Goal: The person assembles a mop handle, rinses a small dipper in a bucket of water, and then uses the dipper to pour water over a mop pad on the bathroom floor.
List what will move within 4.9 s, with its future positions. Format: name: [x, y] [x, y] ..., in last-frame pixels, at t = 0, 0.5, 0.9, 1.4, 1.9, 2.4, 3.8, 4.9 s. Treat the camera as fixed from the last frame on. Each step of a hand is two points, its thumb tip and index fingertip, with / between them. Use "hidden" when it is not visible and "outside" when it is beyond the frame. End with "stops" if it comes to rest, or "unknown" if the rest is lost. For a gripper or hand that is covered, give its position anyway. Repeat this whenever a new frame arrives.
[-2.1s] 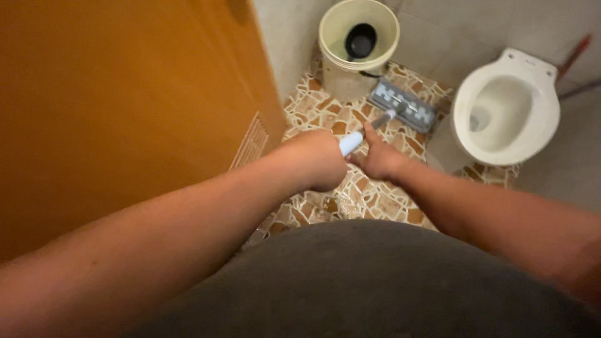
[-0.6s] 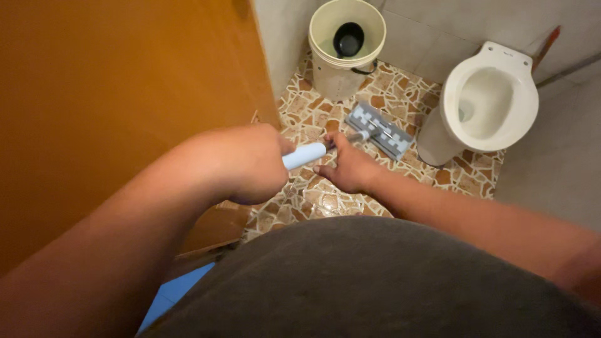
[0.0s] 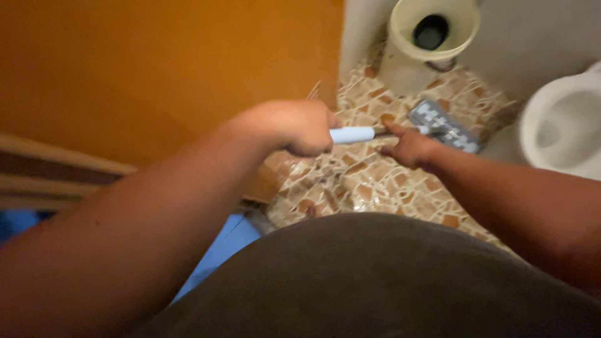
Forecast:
flat mop with gray head and pale blue grip: [420, 131] [385, 147] [294, 229] outside outside outside outside outside
left hand: [321, 150]/[331, 144] [282, 185]/[301, 166] [172, 293]/[199, 266] outside outside outside outside outside
right hand: [380, 151]/[387, 122] [350, 166]/[361, 137] [275, 233]/[292, 204] [189, 308]/[217, 280] [299, 328]/[330, 304] outside/[204, 318] outside outside

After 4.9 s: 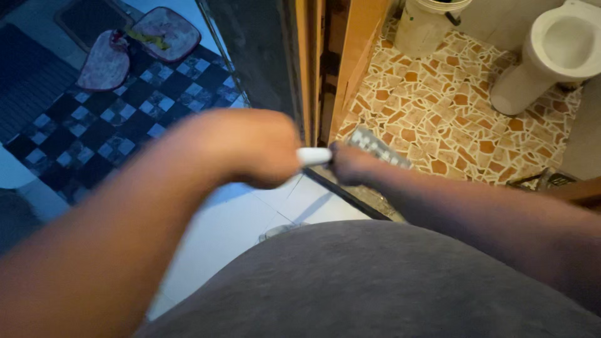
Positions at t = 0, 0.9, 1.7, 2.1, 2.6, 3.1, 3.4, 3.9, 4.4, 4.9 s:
flat mop with gray head and pale blue grip: [368, 148] [407, 115] [393, 160] [396, 118] [437, 91] [474, 92] [448, 107] [383, 135] [322, 163] [316, 176]
left hand: [286, 166]/[278, 173] [414, 147]/[400, 163] [394, 144]/[386, 154] [381, 136]/[375, 148] [409, 99]/[401, 113] [421, 104]/[410, 118] [434, 105]/[412, 126] [314, 167]/[303, 175] [205, 187]/[216, 184] [219, 199]/[210, 210]
right hand: [325, 165]/[331, 158] [410, 147]/[410, 155] [414, 202]/[414, 205] [408, 144]/[409, 151] [461, 128]/[459, 138] [487, 109]/[481, 116] [444, 116]/[435, 122] [351, 156]/[363, 143] [273, 181]/[287, 175] [287, 192]/[291, 183]

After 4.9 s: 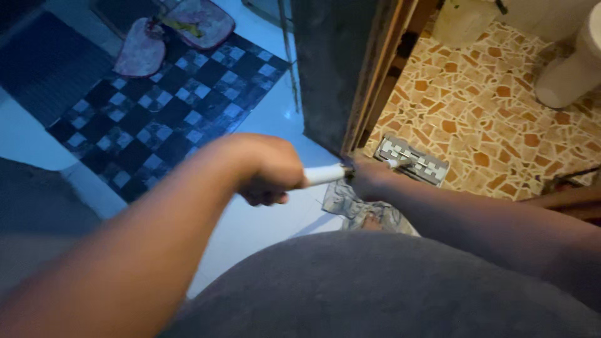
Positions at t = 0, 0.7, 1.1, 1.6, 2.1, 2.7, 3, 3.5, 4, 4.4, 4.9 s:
flat mop with gray head and pale blue grip: [390, 164] [402, 184] [443, 179] [541, 162] [559, 105] outside outside outside outside outside outside
left hand: [303, 184]/[291, 194] [302, 185]/[287, 193] [349, 184]/[351, 181] [450, 164]/[455, 155] [508, 119]/[502, 118] [533, 118]/[534, 112] [539, 104]/[538, 100] [567, 111]/[571, 106] [532, 77]/[528, 79] [581, 105]/[578, 101] [586, 94]/[582, 91]
right hand: [348, 179]/[350, 171] [359, 191]/[364, 182] [396, 188]/[401, 173] [470, 164]/[485, 156] [489, 132]/[495, 116] [540, 143]/[533, 144] [560, 152]/[546, 156] outside/[593, 165] [571, 131]/[553, 136] [597, 150]/[578, 157] outside/[593, 180]

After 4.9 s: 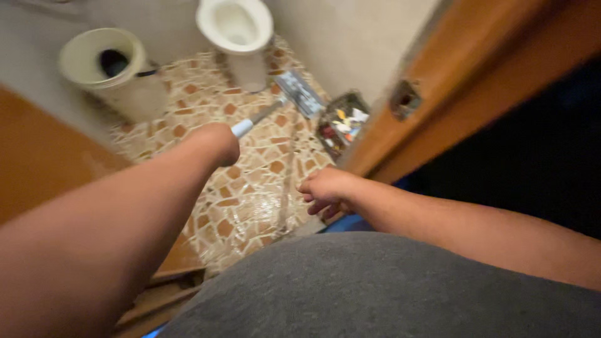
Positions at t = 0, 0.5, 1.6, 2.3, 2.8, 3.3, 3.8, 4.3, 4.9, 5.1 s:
flat mop with gray head and pale blue grip: [275, 106] [193, 189] [210, 147] [254, 138] [224, 209] [257, 221] [255, 221] [197, 237] [256, 150] [282, 122]
left hand: [226, 154]/[225, 146] [123, 292]/[126, 284] [192, 192]/[195, 194] [234, 188]/[237, 191] [90, 308]/[118, 279] [126, 328]/[151, 308] [137, 332]/[153, 314] outside [217, 194]/[222, 187] [248, 157]/[250, 153]
right hand: [298, 185]/[301, 192] [212, 226]/[217, 225] [263, 213]/[268, 210] [274, 215]/[279, 217] [224, 241]/[224, 193] [232, 234]/[239, 213] [234, 231]/[243, 210] [180, 250]/[186, 227] [270, 198]/[281, 164] [289, 192]/[300, 169]

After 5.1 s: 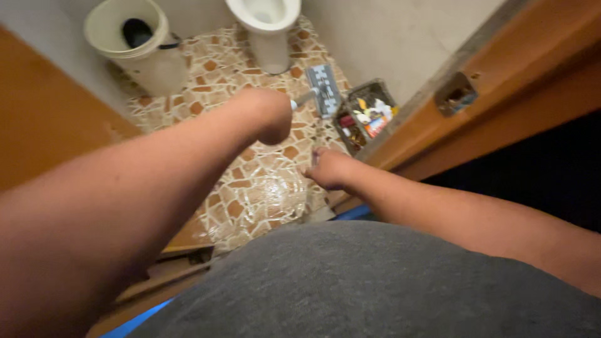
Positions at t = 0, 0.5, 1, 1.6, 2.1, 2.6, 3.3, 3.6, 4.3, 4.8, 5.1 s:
flat mop with gray head and pale blue grip: [309, 95] [301, 97] [229, 178] [206, 132] [224, 108] [216, 143] [166, 149] [153, 170] [184, 172] [224, 78] [197, 39]
left hand: [269, 128]/[272, 125] [250, 135]/[251, 125] [158, 250]/[163, 250] [217, 135]/[231, 181] [198, 210]/[185, 224] [193, 219]/[184, 226] [152, 265]/[146, 272] [140, 276]/[136, 284] [168, 244]/[168, 251] [166, 193]/[164, 196] [166, 187]/[165, 188]
right hand: [305, 172]/[318, 150] [300, 180]/[305, 176] [195, 192]/[209, 206] [214, 136]/[213, 150] [258, 133]/[262, 136] [268, 192]/[270, 186] [194, 181]/[196, 184] [175, 204]/[175, 210] [242, 198]/[245, 204] [252, 109]/[253, 116] [210, 76]/[213, 83]

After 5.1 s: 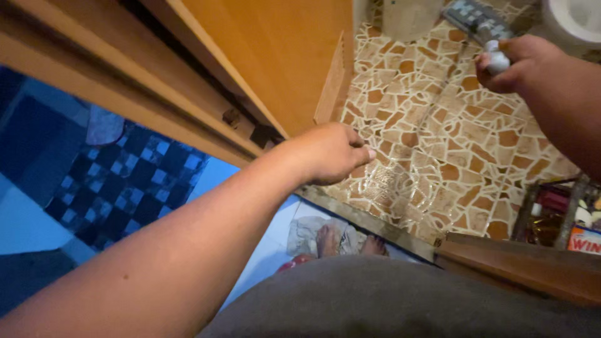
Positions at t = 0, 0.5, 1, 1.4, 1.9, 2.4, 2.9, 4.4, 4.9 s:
flat mop with gray head and pale blue grip: [484, 34] [463, 94] [406, 197] [411, 171] [375, 175] [298, 216] [318, 237] [302, 227] [256, 227]
left hand: [371, 156]/[362, 152] [373, 194]/[365, 184] [342, 257]/[339, 246] [313, 255]/[315, 245] [291, 249]/[294, 236] [251, 250]/[247, 235] [213, 242]/[215, 233] [197, 272]/[199, 266] [158, 269]/[166, 258]
right hand: [457, 74]/[451, 82] [470, 132]/[464, 139] [424, 256]/[420, 262] [432, 207]/[425, 212] [366, 206]/[366, 211] [274, 219]/[274, 209] [285, 213]/[295, 200] [292, 202]/[297, 193] [245, 225]/[259, 198]

